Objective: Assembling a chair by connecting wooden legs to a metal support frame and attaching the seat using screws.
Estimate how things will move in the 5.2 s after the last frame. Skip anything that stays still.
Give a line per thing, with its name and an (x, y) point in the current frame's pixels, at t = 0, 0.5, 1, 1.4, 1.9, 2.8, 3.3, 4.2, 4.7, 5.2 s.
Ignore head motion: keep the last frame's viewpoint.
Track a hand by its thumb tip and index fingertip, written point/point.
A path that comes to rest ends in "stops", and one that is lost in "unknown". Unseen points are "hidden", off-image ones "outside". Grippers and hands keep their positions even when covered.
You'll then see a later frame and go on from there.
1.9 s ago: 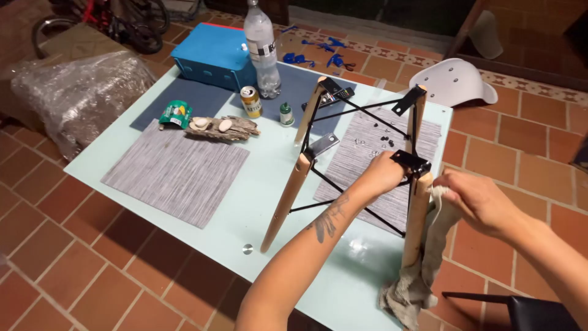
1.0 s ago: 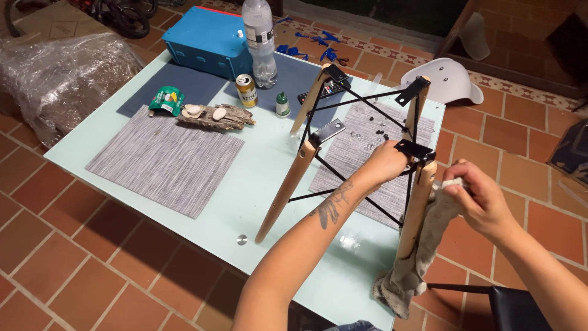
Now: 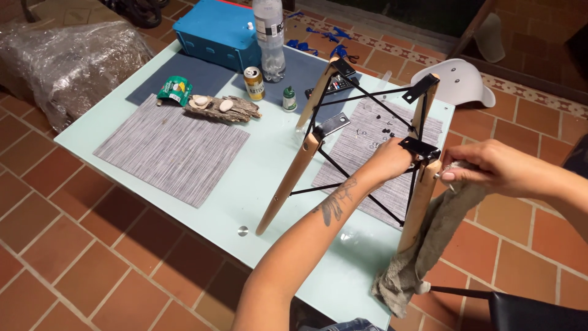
beige cloth rag: (425, 246) (424, 245) (421, 246) (410, 251) (414, 257) (411, 236) (416, 240) (425, 242) (431, 238) (418, 233)
silver Allen key: (442, 175) (440, 174) (441, 175) (440, 176) (438, 178) (449, 182) (440, 177) (455, 170) (466, 179) (436, 167)
left hand: (413, 150)/(418, 155) (413, 148)/(418, 152) (415, 148)/(418, 151) (418, 149)/(419, 149) (420, 148)/(419, 149) (428, 141)/(426, 151) (428, 146)/(432, 157) (421, 145)/(432, 151) (418, 145)/(426, 149) (413, 142)/(422, 145)
right hand: (443, 180)/(435, 167) (450, 173)/(442, 182) (441, 178)/(450, 167) (409, 199)/(448, 173) (418, 195)/(431, 182) (416, 192)/(424, 196) (409, 180)/(419, 188) (456, 173)/(454, 168) (475, 181)/(469, 173) (444, 171)/(433, 157)

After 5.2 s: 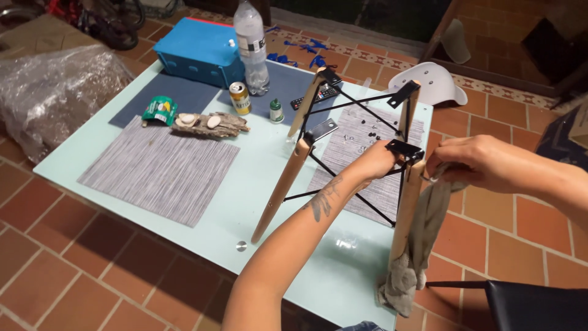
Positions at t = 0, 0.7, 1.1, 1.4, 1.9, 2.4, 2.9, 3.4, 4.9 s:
beige cloth rag: (418, 246) (413, 240) (410, 241) (410, 240) (411, 239) (407, 239) (399, 248) (406, 253) (396, 237)
left hand: (403, 153)/(412, 156) (403, 149)/(409, 155) (402, 146)/(409, 153) (401, 145)/(408, 154) (402, 146)/(408, 153) (402, 147)/(410, 153) (401, 149)/(408, 155) (403, 153)/(409, 161) (417, 152)/(418, 170)
right hand: (438, 182)/(426, 169) (437, 171)/(418, 157) (435, 175)/(417, 163) (430, 177)/(416, 161) (437, 180)/(422, 167) (429, 176)/(425, 160) (410, 195)/(432, 165) (399, 187)/(433, 172) (404, 202)/(403, 198)

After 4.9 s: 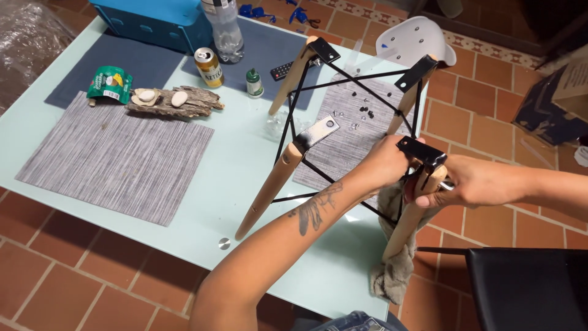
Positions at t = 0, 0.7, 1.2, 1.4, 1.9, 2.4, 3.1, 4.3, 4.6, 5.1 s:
chair base with wooden legs and black metal frame: (351, 147) (355, 152) (363, 150) (367, 148) (373, 142) (361, 150) (363, 140) (366, 154) (360, 161) (337, 163)
beige cloth rag: (401, 246) (422, 258) (430, 242) (472, 221) (468, 254) (426, 244) (414, 223) (448, 230) (421, 265) (393, 261)
silver Allen key: (447, 185) (449, 188) (443, 174) (443, 174) hidden hidden (432, 207) (429, 198) (432, 204) hidden
left hand: (422, 140)/(420, 159) (416, 150)/(422, 161) (415, 143)/(418, 154) (416, 143)/(418, 155) (422, 145)/(426, 155) (424, 148)/(427, 163) (422, 150)/(410, 171) (425, 155)/(421, 175) (418, 163)/(420, 179) (406, 166)/(407, 178)
right hand: (412, 207)/(407, 197) (423, 213)/(442, 171) (445, 218)/(439, 200) (506, 190)/(499, 185) (508, 160)/(531, 150) (450, 223)/(443, 192) (428, 221)/(411, 211) (456, 220)/(485, 206) (411, 212)/(451, 197) (395, 221)/(447, 228)

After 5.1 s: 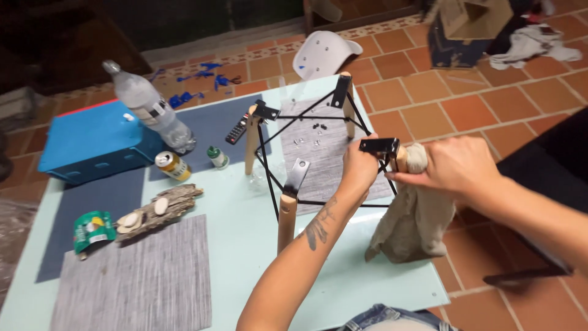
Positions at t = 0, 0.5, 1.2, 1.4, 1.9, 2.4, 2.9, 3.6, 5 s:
chair base with wooden legs and black metal frame: (322, 165) (316, 173) (332, 170) (335, 169) (339, 172) (347, 170) (365, 171) (327, 171) (326, 164)
beige cloth rag: (413, 213) (407, 225) (425, 231) (431, 230) (437, 229) (439, 227) (433, 218) (432, 216) (407, 215)
left hand: (375, 138)/(382, 147) (374, 138)/(381, 153) (377, 139)/(382, 155) (382, 141)/(378, 160) (379, 146)/(380, 160) (383, 131)/(362, 126) (421, 147)/(400, 148) (342, 150)/(348, 153) (369, 149)/(368, 140)
right hand: (395, 181)/(434, 163) (393, 186)/(439, 175) (394, 178)/(406, 147) (396, 176)/(403, 155) (397, 180)/(405, 159) (396, 185)/(413, 156) (427, 183)/(425, 164) (466, 173)/(454, 160) (420, 171)/(427, 150)

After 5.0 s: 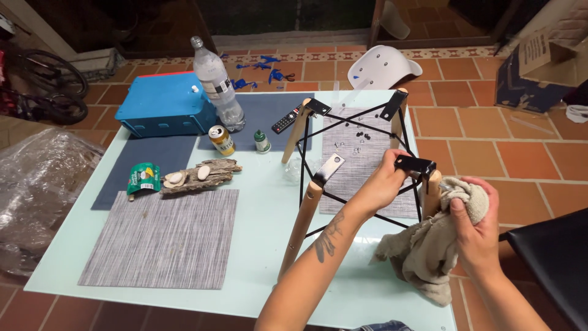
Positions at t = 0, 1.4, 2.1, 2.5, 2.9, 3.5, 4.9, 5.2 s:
chair base with wooden legs and black metal frame: (358, 173) (347, 177) (345, 178) (344, 179) (345, 179) (346, 179) (357, 185) (361, 187)
beige cloth rag: (430, 241) (433, 247) (436, 253) (429, 252) (428, 252) (423, 251) (393, 285) (393, 285)
silver Allen key: hidden (438, 190) (439, 191) (432, 194) hidden hidden (448, 202) (445, 206)
left hand: (406, 167)/(407, 158) (415, 198)/(412, 171) (414, 198)/(409, 171) (411, 198)/(407, 173) (410, 194)/(407, 172) (408, 192)/(408, 171) (425, 198)/(418, 179) (428, 202)/(417, 184)
right hand: (454, 199)/(467, 180) (416, 209)/(459, 198) (409, 206)/(421, 212) (429, 210)/(440, 199) (430, 203)/(440, 211) (434, 195)/(446, 219) (402, 259)/(413, 255) (458, 207)/(438, 231)

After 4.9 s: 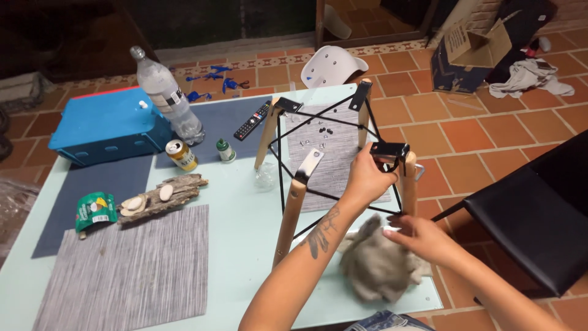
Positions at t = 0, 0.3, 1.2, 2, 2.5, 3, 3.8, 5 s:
chair base with wooden legs and black metal frame: (334, 169) (339, 171) (350, 161) (353, 163) (355, 158) (357, 157) (375, 129) (380, 121)
silver Allen key: (420, 171) (418, 176) (431, 166) (435, 165) (449, 168) (437, 156) (446, 149) (437, 152)
left hand: (399, 171)/(390, 154) (402, 174)/(390, 159) (402, 175)/(395, 159) (403, 175)/(385, 161) (398, 172)/(382, 160) (401, 175)/(391, 157) (408, 155)/(396, 140) (413, 154)/(400, 138)
right hand: (386, 233)/(394, 229) (429, 175)/(414, 200) (440, 169)/(437, 179) (442, 168)/(442, 182) (448, 170)/(453, 185) (440, 164)/(443, 159) (443, 157)/(439, 156) (436, 164)/(430, 156)

